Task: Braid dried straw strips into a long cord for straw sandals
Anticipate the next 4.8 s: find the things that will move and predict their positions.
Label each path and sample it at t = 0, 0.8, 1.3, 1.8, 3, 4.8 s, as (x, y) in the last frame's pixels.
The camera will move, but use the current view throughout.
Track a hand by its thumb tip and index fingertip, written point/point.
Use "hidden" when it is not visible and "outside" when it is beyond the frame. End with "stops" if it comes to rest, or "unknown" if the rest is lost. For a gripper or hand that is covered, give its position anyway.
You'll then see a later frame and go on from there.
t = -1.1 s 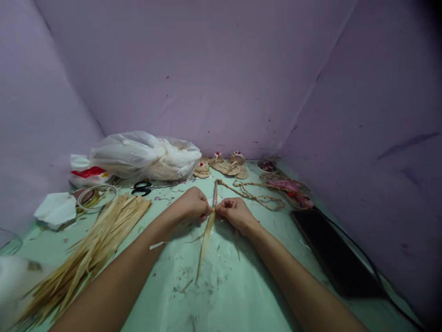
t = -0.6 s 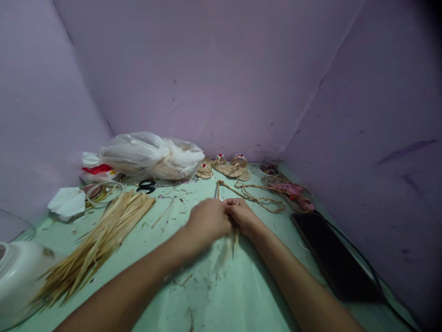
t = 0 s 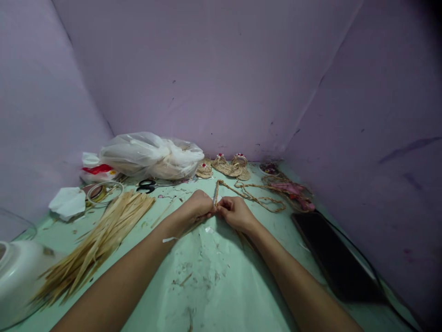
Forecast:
right hand: (219, 210)/(218, 214) (221, 213)/(219, 217) (221, 220)/(215, 221) (216, 207)/(215, 210) (219, 212)/(219, 214) (221, 214)/(223, 215)

